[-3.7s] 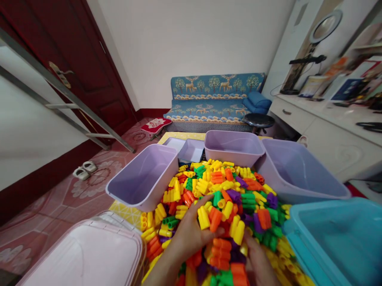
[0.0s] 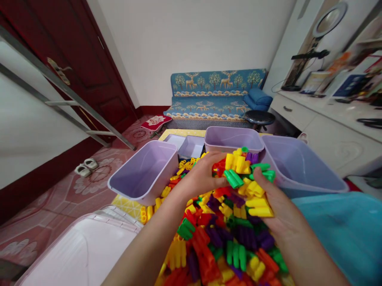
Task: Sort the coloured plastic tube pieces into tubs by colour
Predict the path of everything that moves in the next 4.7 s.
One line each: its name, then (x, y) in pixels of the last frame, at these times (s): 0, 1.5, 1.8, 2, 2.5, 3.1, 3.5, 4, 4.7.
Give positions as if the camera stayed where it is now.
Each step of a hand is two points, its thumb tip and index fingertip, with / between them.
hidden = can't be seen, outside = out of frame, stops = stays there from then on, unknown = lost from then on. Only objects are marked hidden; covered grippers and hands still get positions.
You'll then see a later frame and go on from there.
pile of coloured plastic tube pieces: (230, 207) (220, 228) (218, 224) (217, 222) (222, 211) (216, 209) (214, 215) (210, 213) (213, 216)
left hand: (234, 181)/(238, 157) outside/(175, 274) outside/(188, 274) outside/(204, 279) (219, 225)/(222, 198) (214, 186)/(213, 169) (214, 186)/(209, 175) (215, 185)/(208, 172) (213, 187)/(208, 178)

